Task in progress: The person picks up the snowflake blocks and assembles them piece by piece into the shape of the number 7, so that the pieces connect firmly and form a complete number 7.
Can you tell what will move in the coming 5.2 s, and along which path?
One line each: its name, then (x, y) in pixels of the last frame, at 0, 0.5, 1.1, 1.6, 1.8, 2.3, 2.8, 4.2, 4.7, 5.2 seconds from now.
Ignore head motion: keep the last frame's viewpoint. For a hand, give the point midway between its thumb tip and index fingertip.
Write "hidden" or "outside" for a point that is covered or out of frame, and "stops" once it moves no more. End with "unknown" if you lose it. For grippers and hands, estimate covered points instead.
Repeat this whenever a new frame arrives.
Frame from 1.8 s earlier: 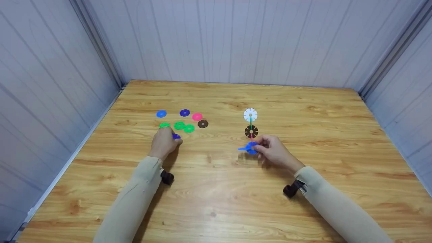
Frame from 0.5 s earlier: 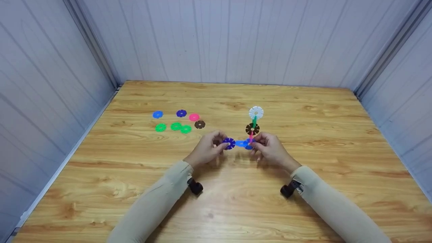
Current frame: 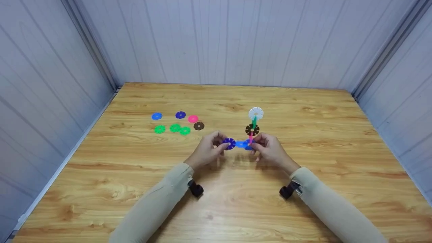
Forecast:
multicolored snowflake block assembly: (252, 130) (252, 129) (250, 126) (244, 119) (249, 117) (250, 116) (249, 117) (255, 112) stops
dark blue snowflake block: (229, 144) (233, 144) (240, 147) (248, 143) (252, 140) (254, 140) (253, 140) (249, 135) stops
brown snowflake block: (199, 126) (199, 126) (199, 126) (199, 126) (199, 126) (199, 126) (202, 124) (236, 138) stops
left hand: (226, 143) (229, 144) (238, 148) (245, 143) (238, 143) (198, 126) (199, 126) (233, 139) (233, 140) (236, 142)
right hand: (249, 144) (250, 144) (253, 137) (256, 130) (260, 128) (262, 128) (261, 128) (263, 126) (260, 123) (258, 124)

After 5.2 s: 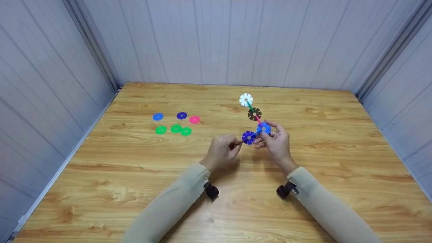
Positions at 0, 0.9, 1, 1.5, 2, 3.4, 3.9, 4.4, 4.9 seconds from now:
multicolored snowflake block assembly: (254, 114) (259, 114) (258, 114) (256, 115) (259, 114) (263, 113) (262, 113) (260, 115) (253, 113)
green snowflake block: (186, 131) (189, 131) (189, 131) (191, 131) (212, 135) (232, 141) (233, 141) (235, 143) (240, 150)
left hand: (237, 144) (200, 130) (192, 129) (189, 130) (210, 133) (229, 136) (230, 136) (231, 139) (235, 146)

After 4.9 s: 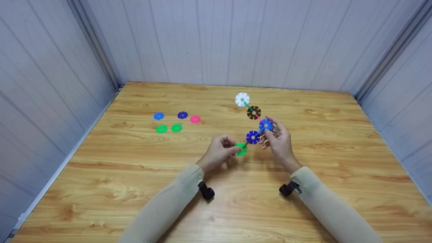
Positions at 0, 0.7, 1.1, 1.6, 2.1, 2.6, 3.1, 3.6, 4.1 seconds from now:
multicolored snowflake block assembly: (254, 113) (251, 110) (257, 109) (256, 110) (256, 110) (264, 108) (269, 107) (270, 108) (272, 110)
dark blue snowflake block: (253, 138) (255, 135) (260, 133) (259, 135) (260, 134) (262, 132) stops
brown snowflake block: (246, 144) (250, 143) (255, 141) (254, 143) (255, 142) (254, 138) (256, 136) stops
green snowflake block: (241, 149) (245, 148) (251, 147) (250, 149) (251, 148) (249, 143) (250, 140) (249, 140) (246, 138)
green snowflake block: (177, 128) (177, 128) (177, 128) (177, 128) (182, 127) (210, 132) (236, 144) (239, 144) (238, 140)
left hand: (236, 146) (240, 146) (211, 135) (173, 124) (181, 125) (207, 131) (230, 144) (234, 145) (234, 141)
right hand: (263, 122) (256, 133) (261, 132) (260, 133) (260, 133) (262, 132) (263, 130) (263, 130) (259, 131)

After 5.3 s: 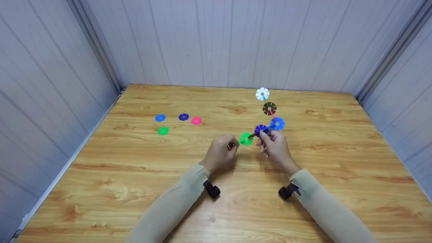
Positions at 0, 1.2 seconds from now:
left hand: (235, 144) (162, 128)

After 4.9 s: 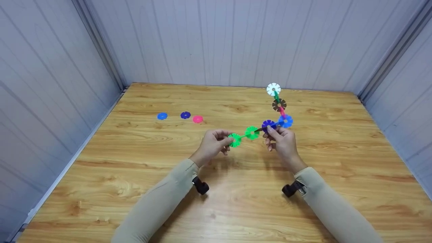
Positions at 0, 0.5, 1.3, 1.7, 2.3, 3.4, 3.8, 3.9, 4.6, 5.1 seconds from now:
multicolored snowflake block assembly: (279, 105) (279, 105) (279, 105) (284, 105) (284, 105) (288, 106) stops
dark blue snowflake block: (269, 126) (269, 126) (270, 126) (273, 125) (274, 126) (279, 124) stops
brown snowflake block: (260, 130) (260, 130) (262, 130) (265, 129) (265, 130) (270, 128) stops
green snowflake block: (252, 133) (253, 133) (255, 133) (258, 132) (259, 133) (263, 131) stops
green snowflake block: (243, 136) (245, 137) (247, 137) (250, 135) (251, 136) (255, 134) stops
green snowflake block: (234, 140) (237, 140) (239, 140) (242, 137) (243, 139) (248, 137) stops
pink snowflake block: (198, 119) (198, 119) (198, 119) (198, 119) (199, 117) (217, 126) (233, 134) (234, 135) (238, 136) (239, 136)
left hand: (232, 136) (234, 136) (235, 135) (213, 121) (197, 116) (214, 126) (230, 135) (231, 136) (234, 138) (235, 139)
right hand: (265, 128) (265, 128) (266, 129) (270, 128) (270, 128) (275, 127) stops

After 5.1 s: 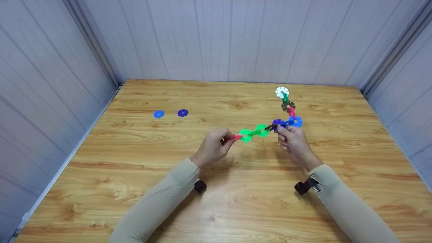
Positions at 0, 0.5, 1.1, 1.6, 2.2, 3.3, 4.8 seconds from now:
dark blue snowflake block: (183, 113) (183, 113) (183, 113) (183, 113) (183, 113) (184, 112) (213, 124)
left hand: (233, 139) (236, 138) (208, 124) (181, 111) (183, 107) (180, 108) (211, 121)

